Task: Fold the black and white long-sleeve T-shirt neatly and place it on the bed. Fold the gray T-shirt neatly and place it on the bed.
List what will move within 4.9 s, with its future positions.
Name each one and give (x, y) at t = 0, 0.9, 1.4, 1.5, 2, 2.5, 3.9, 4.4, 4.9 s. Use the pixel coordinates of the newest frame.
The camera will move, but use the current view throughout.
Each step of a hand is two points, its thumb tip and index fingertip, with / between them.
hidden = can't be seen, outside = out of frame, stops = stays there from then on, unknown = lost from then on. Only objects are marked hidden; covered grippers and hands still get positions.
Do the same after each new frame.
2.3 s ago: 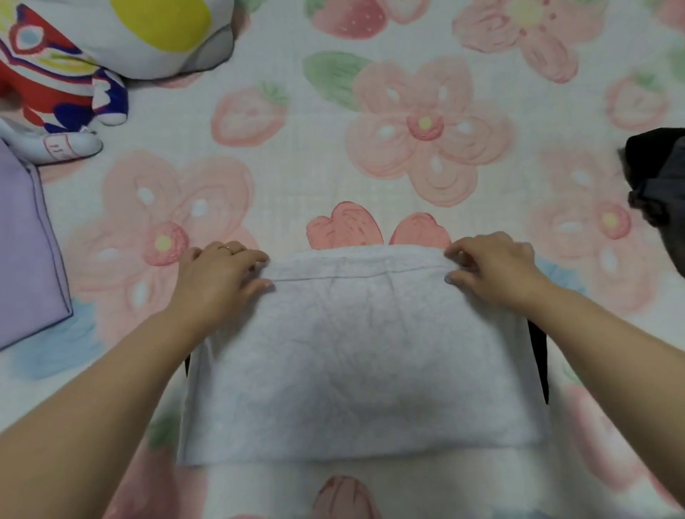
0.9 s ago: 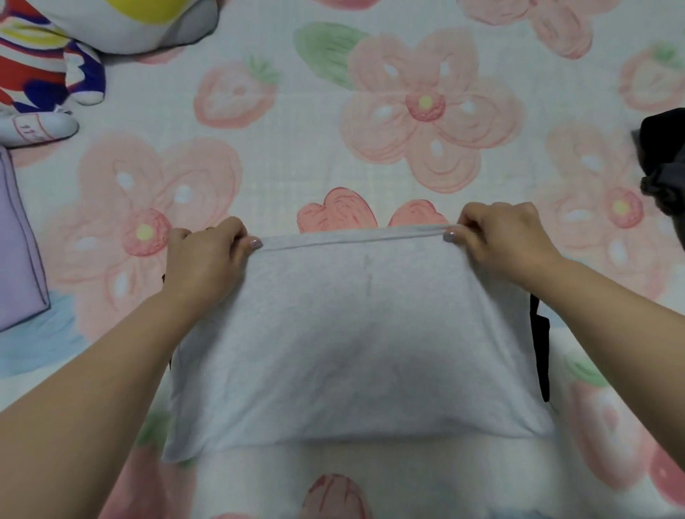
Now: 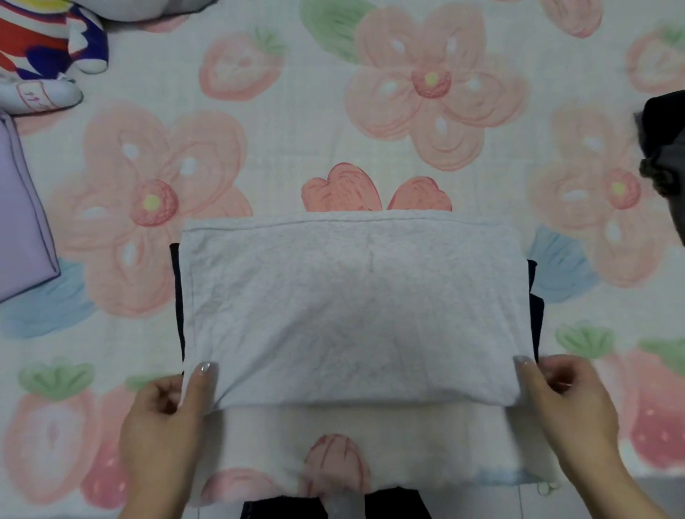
black and white T-shirt: (358, 310) (357, 332) (354, 328) (351, 327) (270, 330) (274, 325) outside outside hidden
left hand: (217, 362)/(196, 385) (367, 327)/(356, 286) (411, 345)/(406, 293) (411, 337)/(403, 282) (222, 346)/(218, 308) (262, 326)/(241, 268) outside (262, 333)/(249, 298) (557, 263)/(517, 217)
right hand: (512, 352)/(537, 369) (391, 313)/(391, 274) (482, 337)/(511, 340) (483, 346)/(494, 326) (297, 358)/(303, 303) (281, 317)/(285, 272) outside unknown

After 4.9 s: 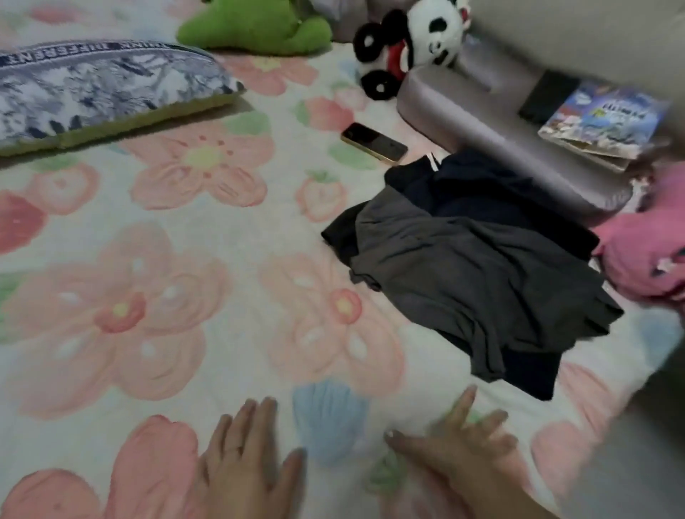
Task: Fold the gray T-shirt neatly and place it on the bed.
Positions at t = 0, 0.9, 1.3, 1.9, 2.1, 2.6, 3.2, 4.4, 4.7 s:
left hand: (299, 451)/(269, 393) (362, 280)/(348, 313) unknown

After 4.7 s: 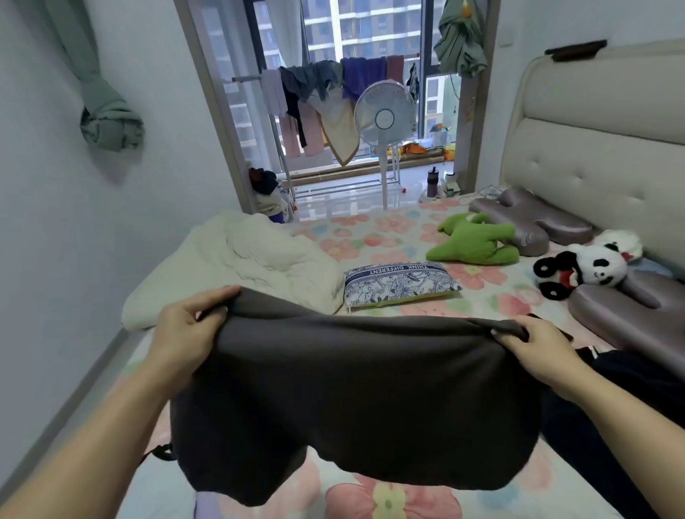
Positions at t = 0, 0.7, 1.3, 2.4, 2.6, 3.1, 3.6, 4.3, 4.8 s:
gray T-shirt: (359, 396) (383, 404) (381, 480) (383, 488) (378, 464) (377, 460) (381, 483) stops
left hand: (225, 308)/(241, 283) (274, 368)/(285, 326) (301, 494)/(269, 487) outside outside/(327, 504) (335, 516)/outside outside (321, 489)/(314, 490) outside/(292, 517)
right hand: (491, 330)/(490, 335) (487, 352)/(483, 354) (472, 481)/(511, 483) outside outside/(510, 509) (475, 504)/(488, 499) outside (465, 478)/(481, 500) (496, 498)/(507, 509)

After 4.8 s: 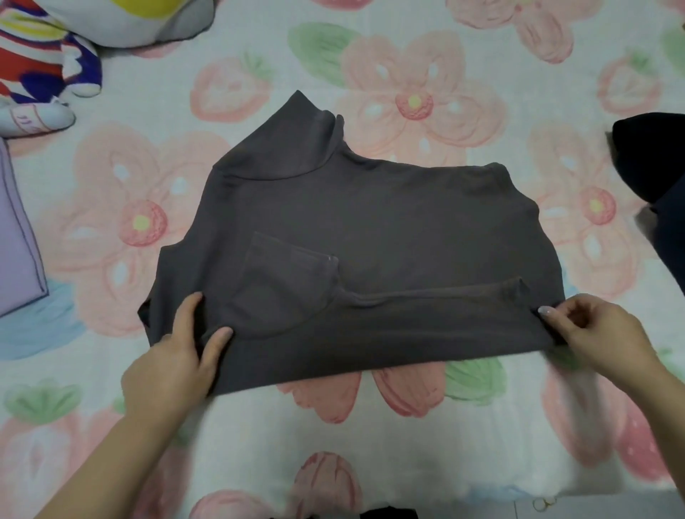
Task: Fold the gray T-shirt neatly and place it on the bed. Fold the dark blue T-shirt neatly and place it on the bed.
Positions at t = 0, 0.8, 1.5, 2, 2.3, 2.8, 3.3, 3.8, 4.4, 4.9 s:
gray T-shirt: (359, 262) (361, 285) (360, 298) (327, 302) (315, 304) (296, 298) (309, 293) (261, 302) (10, 231) outside
left hand: (221, 320)/(190, 292) (253, 154)/(259, 139) (345, 315)/(331, 267) (472, 307)/(457, 253) (468, 314)/(454, 262) (247, 304)/(231, 258) (201, 307)/(123, 296) (68, 324)/(47, 299) outside (154, 297)/(115, 259)
right hand: (542, 306)/(556, 323) (507, 200)/(501, 198) (408, 298)/(408, 255) (517, 270)/(568, 273) (492, 280)/(503, 274) (327, 315)/(330, 257) (313, 285)/(360, 274) (183, 309)/(188, 257) outside (288, 265)/(320, 219)

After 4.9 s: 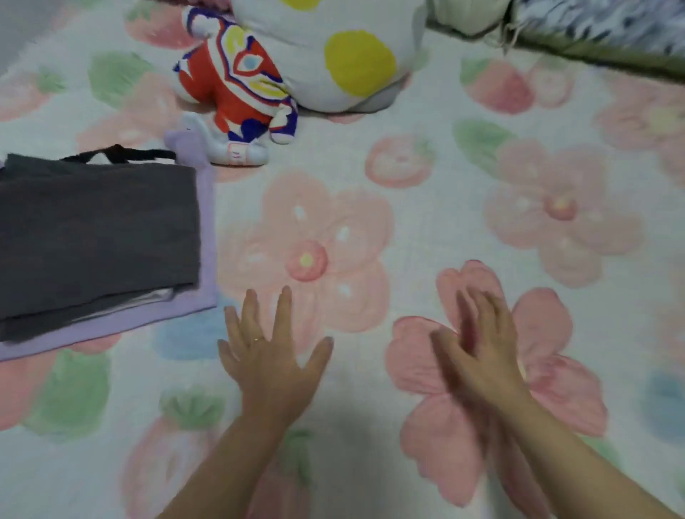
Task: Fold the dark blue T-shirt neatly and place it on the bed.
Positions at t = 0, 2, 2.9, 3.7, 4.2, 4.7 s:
left hand: (331, 337)/(284, 288) (373, 359)/(336, 331) unknown
right hand: (435, 330)/(463, 292) (576, 357)/(610, 329) unknown

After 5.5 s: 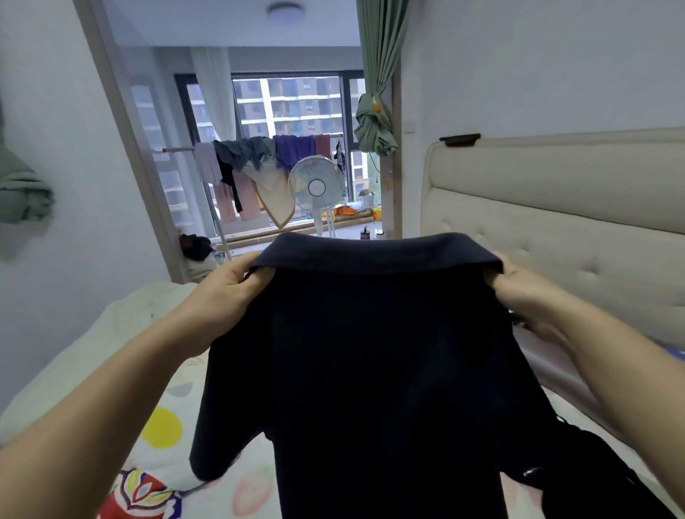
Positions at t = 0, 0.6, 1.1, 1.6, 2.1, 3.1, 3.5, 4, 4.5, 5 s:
dark blue collared T-shirt: (380, 375) (348, 387) (326, 354) (309, 378) (309, 379) (346, 450) (323, 445) outside outside outside
left hand: (271, 262)/(291, 257) (347, 271)/(348, 246) (339, 221)/(347, 201) (337, 228)/(345, 207) (291, 245)/(300, 225) (230, 402)/(218, 401) (198, 433)/(190, 432) outside outside outside
right hand: (480, 265)/(463, 259) (445, 363)/(432, 364) (427, 373)/(431, 371) (368, 386)/(372, 390) (400, 366)/(403, 368) (464, 381)/(474, 374) (439, 368)/(443, 360) (381, 517)/(387, 483) outside outside

